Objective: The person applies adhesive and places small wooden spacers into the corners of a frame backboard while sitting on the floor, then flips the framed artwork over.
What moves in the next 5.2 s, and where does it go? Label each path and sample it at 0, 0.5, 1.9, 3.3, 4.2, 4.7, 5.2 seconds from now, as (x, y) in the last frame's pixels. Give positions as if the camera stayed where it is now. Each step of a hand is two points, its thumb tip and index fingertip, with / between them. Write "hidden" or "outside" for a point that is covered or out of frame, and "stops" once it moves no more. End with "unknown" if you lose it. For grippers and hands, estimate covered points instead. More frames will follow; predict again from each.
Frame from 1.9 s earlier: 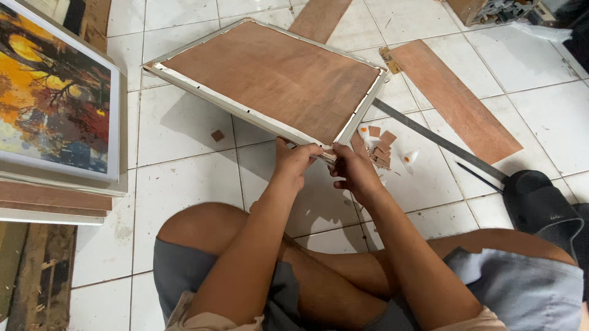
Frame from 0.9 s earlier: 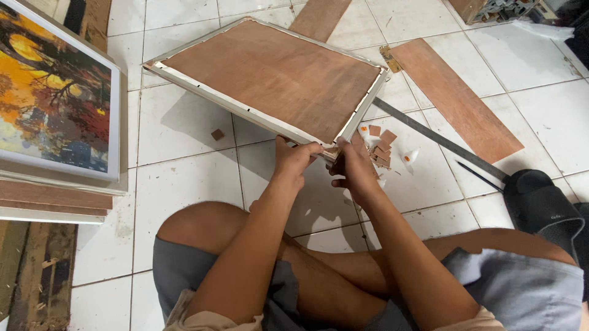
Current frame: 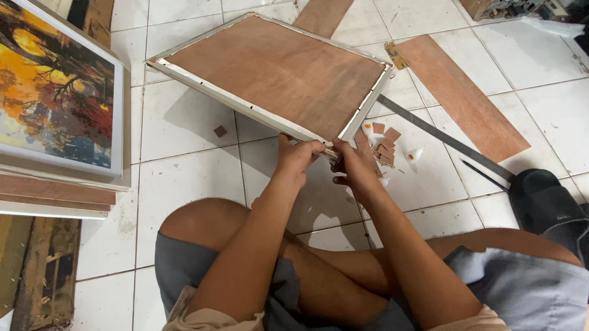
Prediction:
small white glue bottle: (385, 181) (385, 181) (385, 181) (391, 177) (344, 163) stops
left hand: (327, 145)/(296, 131) (328, 145)/(297, 132) (328, 144)/(296, 132) (321, 135)/(303, 129) (323, 145)/(300, 135) stops
right hand: (332, 139)/(330, 153) (332, 137)/(330, 151) (330, 145)/(329, 154) (378, 179)/(386, 174) (341, 167)/(346, 165) (337, 166)/(343, 163) (333, 161)/(344, 162)

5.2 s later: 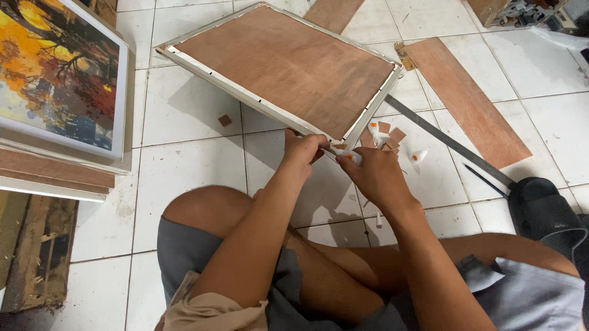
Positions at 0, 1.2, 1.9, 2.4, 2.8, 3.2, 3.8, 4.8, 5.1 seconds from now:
framed canal painting with brown backboard: (281, 69) (281, 70) (287, 68) (287, 66) (284, 63) (284, 60) (289, 32) outside outside
small white glue bottle: (352, 157) (369, 149) (408, 183) (410, 180) stops
left hand: (330, 141)/(306, 128) (330, 141)/(307, 130) (333, 143)/(307, 127) (338, 138)/(308, 124) (339, 135)/(310, 121) (343, 128)/(314, 114) (358, 84)/(327, 79) outside outside
right hand: (341, 157)/(351, 159) (360, 143)/(358, 152) (413, 189)/(409, 178) (365, 149)/(370, 131) (347, 147)/(353, 137) (354, 139)/(357, 131) (364, 106)/(371, 91) outside outside

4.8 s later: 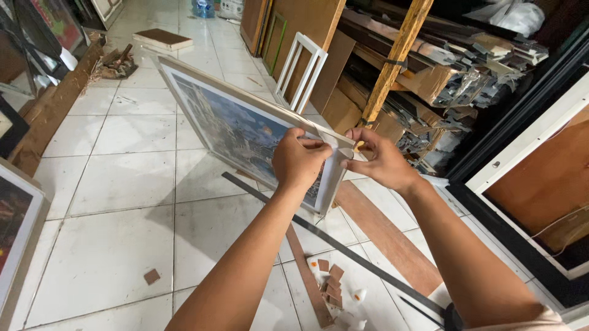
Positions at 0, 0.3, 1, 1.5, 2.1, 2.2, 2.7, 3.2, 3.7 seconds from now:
framed canal painting with brown backboard: (250, 133) (254, 131) (250, 133) (229, 154) (218, 215) (218, 216) (222, 218) (230, 219) (234, 219)
left hand: (327, 148)/(303, 133) (330, 148)/(310, 130) (327, 141)/(310, 131) (281, 155)/(275, 182) (246, 256)/(234, 254) (246, 258)/(236, 258) (246, 264)/(238, 267) (251, 269)/(240, 268) (252, 263)/(238, 264)
right hand: (340, 167)/(344, 142) (348, 161)/(352, 133) (344, 158)/(348, 135) (318, 209)/(321, 178) (274, 290)/(272, 276) (276, 289)/(275, 279) (284, 294)/(288, 275) (313, 288)/(313, 287) (296, 295)/(294, 304)

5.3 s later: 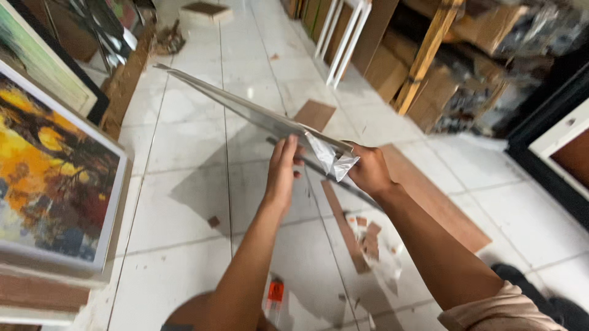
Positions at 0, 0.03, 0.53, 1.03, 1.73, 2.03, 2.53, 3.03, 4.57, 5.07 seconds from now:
framed canal painting with brown backboard: (267, 120) (268, 115) (286, 92) (306, 102) (415, 127) (519, 96) (588, 108) outside outside (554, 98)
left hand: (294, 135)/(301, 141) (288, 136)/(296, 141) (263, 155)/(278, 157) (290, 182)/(306, 187) (342, 160)/(353, 169) (418, 150)/(420, 156) (478, 160)/(479, 172) (579, 218)/(568, 234) unknown
right hand: (343, 159)/(339, 153) (343, 153)/(343, 150) (339, 86)/(340, 90) (354, 83)/(362, 95) outside outside outside unknown

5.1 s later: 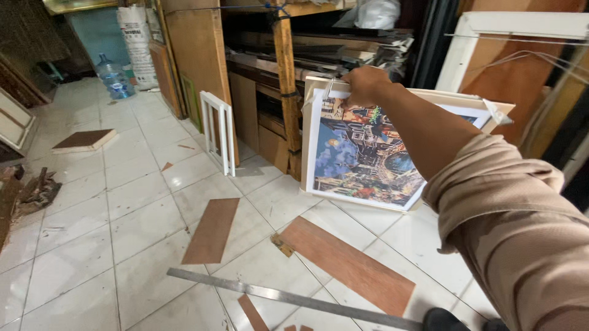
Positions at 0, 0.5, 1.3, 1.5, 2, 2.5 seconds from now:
framed canal painting with brown backboard: (387, 154) (361, 151) (352, 149) stops
right hand: (343, 109)/(344, 91) (322, 104)/(314, 87) (368, 103)/(368, 70) (370, 122)/(370, 92) (379, 296)/(386, 300) outside

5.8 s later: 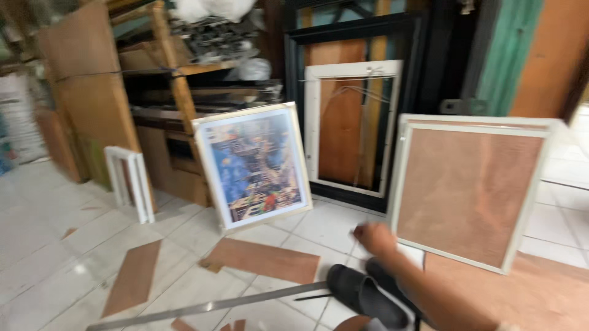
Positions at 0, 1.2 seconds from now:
left hand: (259, 326)/(253, 319) (353, 264)/(346, 245)
right hand: (357, 234)/(357, 236) (464, 154)/(477, 131)

